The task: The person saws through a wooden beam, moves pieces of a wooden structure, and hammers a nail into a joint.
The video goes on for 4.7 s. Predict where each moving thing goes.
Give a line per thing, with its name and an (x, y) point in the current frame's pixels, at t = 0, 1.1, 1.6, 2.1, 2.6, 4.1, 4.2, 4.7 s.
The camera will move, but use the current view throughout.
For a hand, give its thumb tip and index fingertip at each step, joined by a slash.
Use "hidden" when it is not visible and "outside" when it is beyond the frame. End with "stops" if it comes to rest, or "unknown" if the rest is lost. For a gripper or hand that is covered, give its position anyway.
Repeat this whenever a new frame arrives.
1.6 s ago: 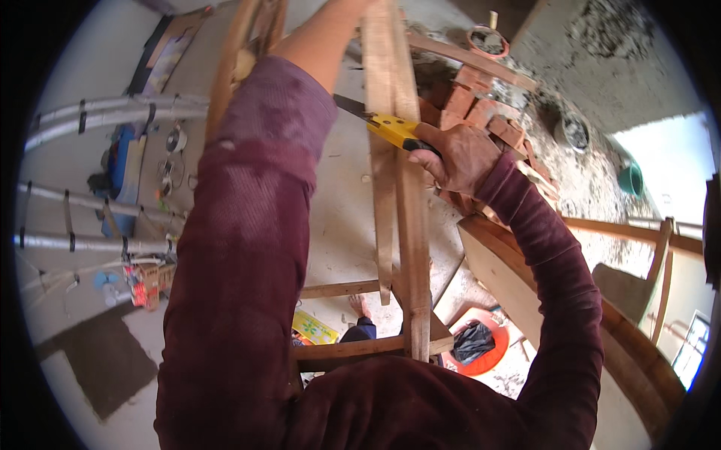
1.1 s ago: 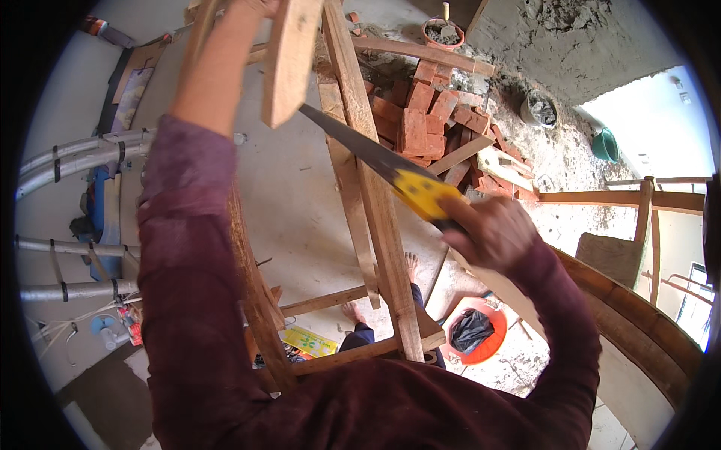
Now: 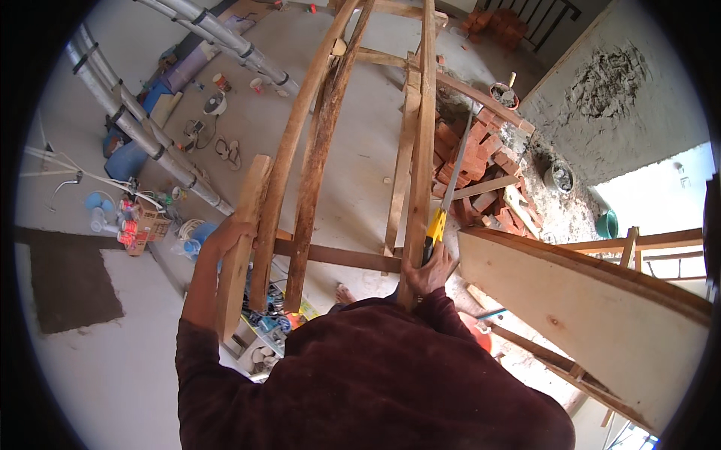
hand saw with yellow handle: (446, 200) (349, 220) (449, 314) (472, 320) (500, 277) (479, 139) stops
short wooden offcut: (242, 247) (245, 378) (216, 346) (504, 195) (533, 156) hidden hidden hidden
long reddish-brown wooden plank: (473, 94) (473, 94) (473, 94) (473, 94) (473, 94) (473, 94) (473, 94) (477, 66)
left hand: (254, 231)/(258, 225) (230, 358)/(235, 357) (170, 348)/(188, 306) (519, 206)/(506, 176) (540, 169)/(525, 146) (356, 117)/(326, 94) (356, 115)/(328, 94) (354, 122)/(330, 98)
right hand: (408, 258)/(432, 239) (377, 234)/(390, 223) (441, 342)/(448, 334) (461, 351)/(461, 346) (478, 320)/(482, 314) (495, 189)/(494, 185) (503, 169)/(510, 162) (513, 127)/(511, 130)

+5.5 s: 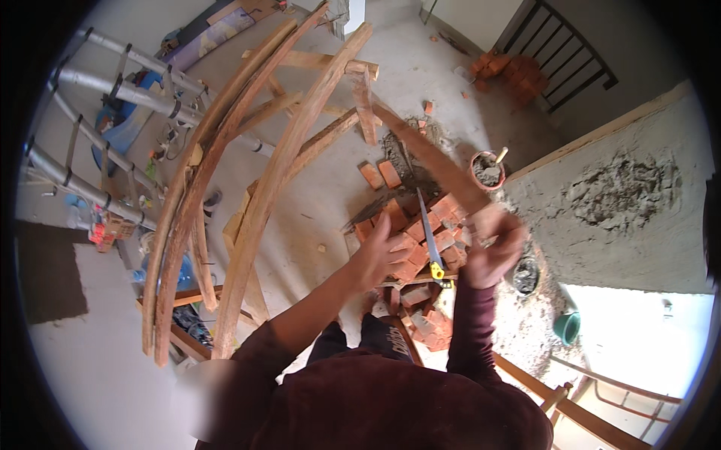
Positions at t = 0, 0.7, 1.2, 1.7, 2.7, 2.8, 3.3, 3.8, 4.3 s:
long reddish-brown wooden plank: (434, 160) (329, 231) (305, 303) (247, 295) (228, 263) (231, 276) (260, 262) (244, 241) (245, 262)
left hand: (384, 218)/(395, 226) (309, 318)/(310, 286) (252, 423)/(253, 376) (214, 426)/(191, 388) (207, 389)/(203, 366) (212, 384)/(209, 367) (183, 393)/(185, 380) (197, 385)/(203, 385) (196, 384)/(199, 374)
right hand: (474, 223)/(500, 218) (377, 226)/(363, 234) (321, 257)/(320, 262) (213, 303)/(218, 295) (206, 306)/(206, 290) (202, 295)/(211, 283) (221, 260)/(238, 242) (209, 272)/(230, 259) (227, 251)/(240, 234)

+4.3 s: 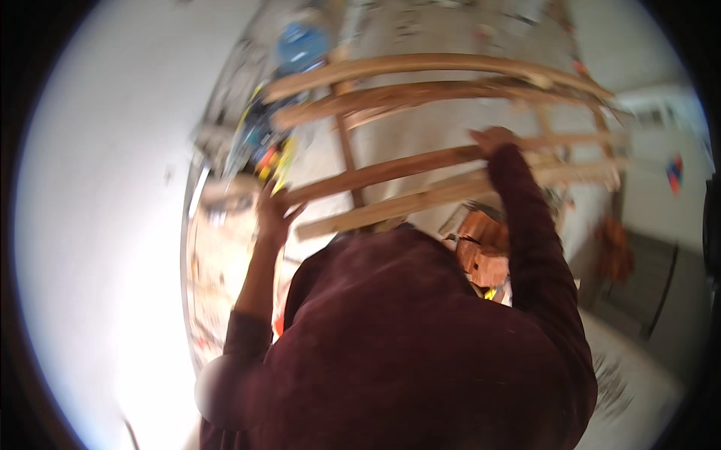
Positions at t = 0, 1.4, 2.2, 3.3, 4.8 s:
long reddish-brown wooden plank: (451, 157) (499, 132) (506, 136) (447, 162) (486, 124)
left hand: (270, 188)/(277, 180) (403, 184)/(369, 152) (385, 186)/(370, 174) (386, 269)/(391, 247) (416, 174)/(398, 146)
right hand: (464, 141)/(477, 142) (507, 144)/(514, 125) (511, 149)/(514, 134) (469, 165)/(473, 147) (426, 275)/(424, 275)

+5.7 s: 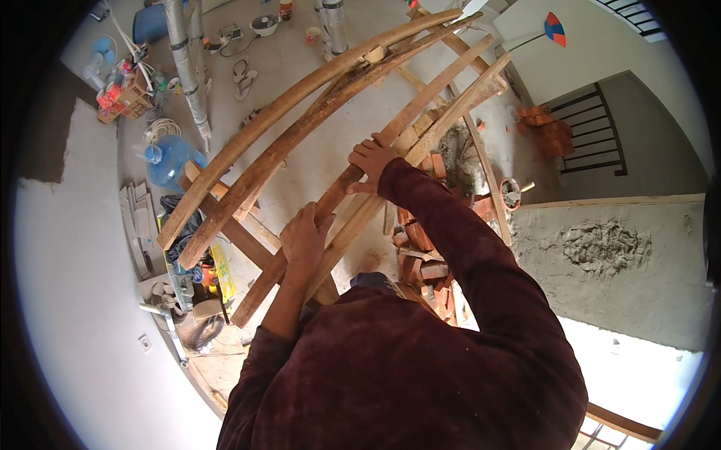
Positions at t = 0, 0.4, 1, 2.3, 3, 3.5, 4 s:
long reddish-brown wooden plank: (358, 171) (332, 203) (340, 182) (360, 151) (313, 230) stops
left hand: (331, 217)/(312, 205) (340, 218)/(325, 213) (329, 217)/(311, 206) (366, 234)/(363, 189) (305, 373)/(304, 371) (295, 376)/(297, 373) (177, 291)/(177, 286)
right hand: (350, 192)/(355, 162) (366, 189)/(364, 162) (348, 190)/(353, 158) (414, 292)/(411, 288) (392, 202)/(397, 183) (379, 205)/(392, 188) (424, 292)/(433, 292)

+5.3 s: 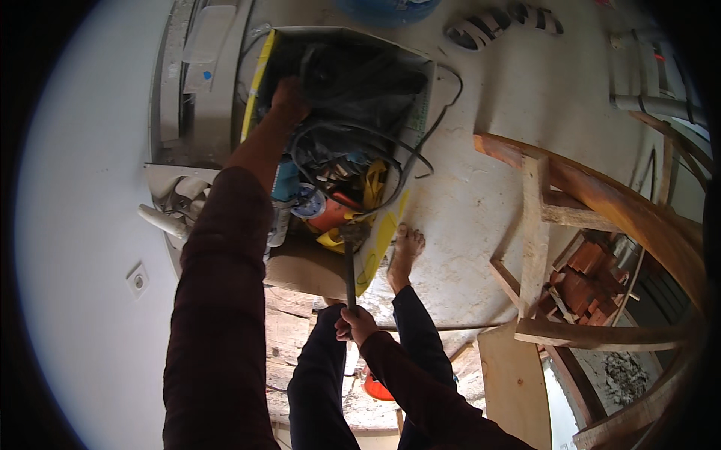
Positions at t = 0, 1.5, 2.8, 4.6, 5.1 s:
hammer with dark handle: (350, 270) (352, 271) (354, 274) outside outside
black plastic bag: (349, 84) (359, 86) (341, 100) stops
left hand: (303, 94)/(304, 83) (313, 88)/(316, 86) (240, 103)/(245, 99) (623, 443)/(627, 438) (608, 448)/(611, 443)
right hand: (341, 307)/(341, 313) (341, 306)/(343, 312) (351, 309)/(355, 317) outside outside

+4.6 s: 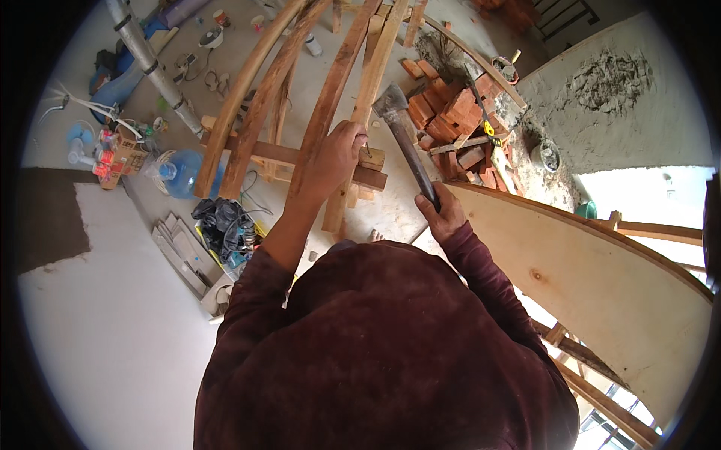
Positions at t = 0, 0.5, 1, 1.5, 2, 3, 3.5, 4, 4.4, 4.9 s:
long reddish-brown wooden plank: (336, 81) (336, 81) (336, 81) (336, 81) (336, 81) (336, 81) (336, 81) (336, 81) (294, 88) (279, 106)
hammer with dark handle: (410, 152) (425, 176) (425, 172) (448, 168) (453, 124) (365, 157) (348, 155) (354, 155) (357, 159) (355, 131)
metal nail: (367, 147) (379, 152) (376, 148) hidden hidden (303, 148) (309, 149) (311, 147) hidden hidden
left hand: (363, 138)/(359, 134) (380, 154)/(378, 151) (376, 151)/(374, 149) (360, 204)/(357, 195) (233, 213)/(241, 225) (302, 152)/(302, 148) (307, 152)/(306, 148) (311, 157)/(307, 150) (319, 190)/(305, 170) (321, 191)/(323, 176)
right hand: (417, 200)/(429, 198) (437, 221)/(445, 218) (437, 214)/(444, 212) (450, 213)/(451, 220) (454, 173)/(440, 178) (394, 197)/(400, 196) (377, 188)/(388, 183) (380, 193)/(390, 189) (382, 201)/(389, 200) (368, 178)/(381, 175)

